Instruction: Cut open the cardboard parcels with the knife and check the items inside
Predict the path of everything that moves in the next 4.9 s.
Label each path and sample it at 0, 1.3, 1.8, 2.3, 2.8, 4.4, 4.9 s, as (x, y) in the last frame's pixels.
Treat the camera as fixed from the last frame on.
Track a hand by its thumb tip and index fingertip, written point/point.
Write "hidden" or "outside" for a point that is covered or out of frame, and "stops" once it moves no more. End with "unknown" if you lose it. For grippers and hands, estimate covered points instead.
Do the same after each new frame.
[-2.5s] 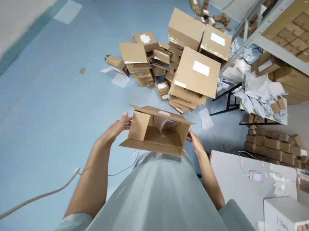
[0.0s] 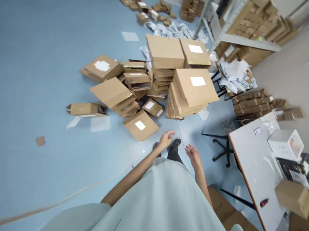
left hand: (172, 138)/(175, 134) (263, 205)/(264, 204) outside outside outside outside outside
right hand: (190, 147)/(189, 146) (269, 214)/(262, 208) outside outside outside outside outside

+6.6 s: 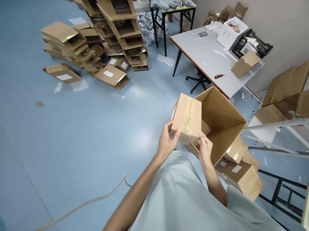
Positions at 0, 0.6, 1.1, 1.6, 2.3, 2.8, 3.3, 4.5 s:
small parcel with crinkled yellow tape: (186, 117) (186, 77) (188, 59) (207, 57) (214, 60) stops
left hand: (180, 130)/(174, 122) (172, 73)/(172, 76) (176, 45)/(179, 50) (196, 52)/(197, 54) (198, 51)/(199, 55) (157, 82)/(161, 90) (110, 160)/(113, 166) outside
right hand: (198, 130)/(195, 128) (189, 83)/(190, 86) (185, 58)/(187, 65) (206, 53)/(206, 61) (203, 50)/(205, 59) (154, 79)/(158, 89) (108, 162)/(118, 162) outside

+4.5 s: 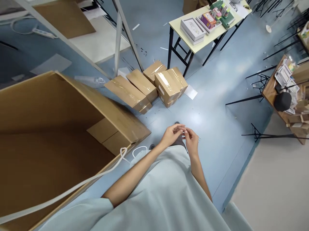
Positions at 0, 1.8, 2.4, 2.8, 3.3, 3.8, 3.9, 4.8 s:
large taped parcel with white side label: (168, 87) (163, 78) (150, 86) (64, 143) outside hidden hidden hidden
left hand: (184, 130)/(185, 127) (167, 83)/(163, 83) (171, 103)/(156, 101) (155, 198)/(117, 221) outside unknown
right hand: (184, 130)/(181, 128) (178, 75)/(176, 79) (183, 79)/(175, 76) (166, 129)/(138, 116) outside unknown

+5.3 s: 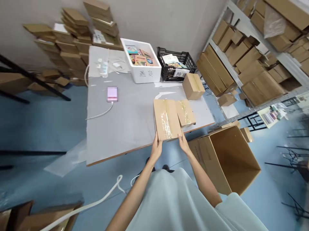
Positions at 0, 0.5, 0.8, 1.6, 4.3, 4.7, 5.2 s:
large taped parcel with white side label: (167, 119) (160, 120) stops
large plain taped parcel: (237, 157) (237, 157) (237, 157) (237, 157) (240, 155) (274, 158) outside
right hand: (179, 133)/(179, 129) (183, 141)/(185, 137) (226, 192)/(220, 183) outside unknown

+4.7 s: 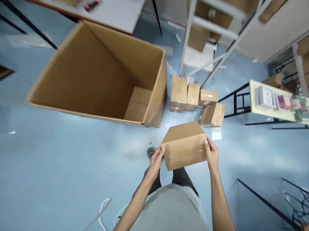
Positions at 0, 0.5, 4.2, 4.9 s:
large plain taped parcel: (185, 146) hidden hidden outside
left hand: (163, 147)/(166, 144) outside unknown

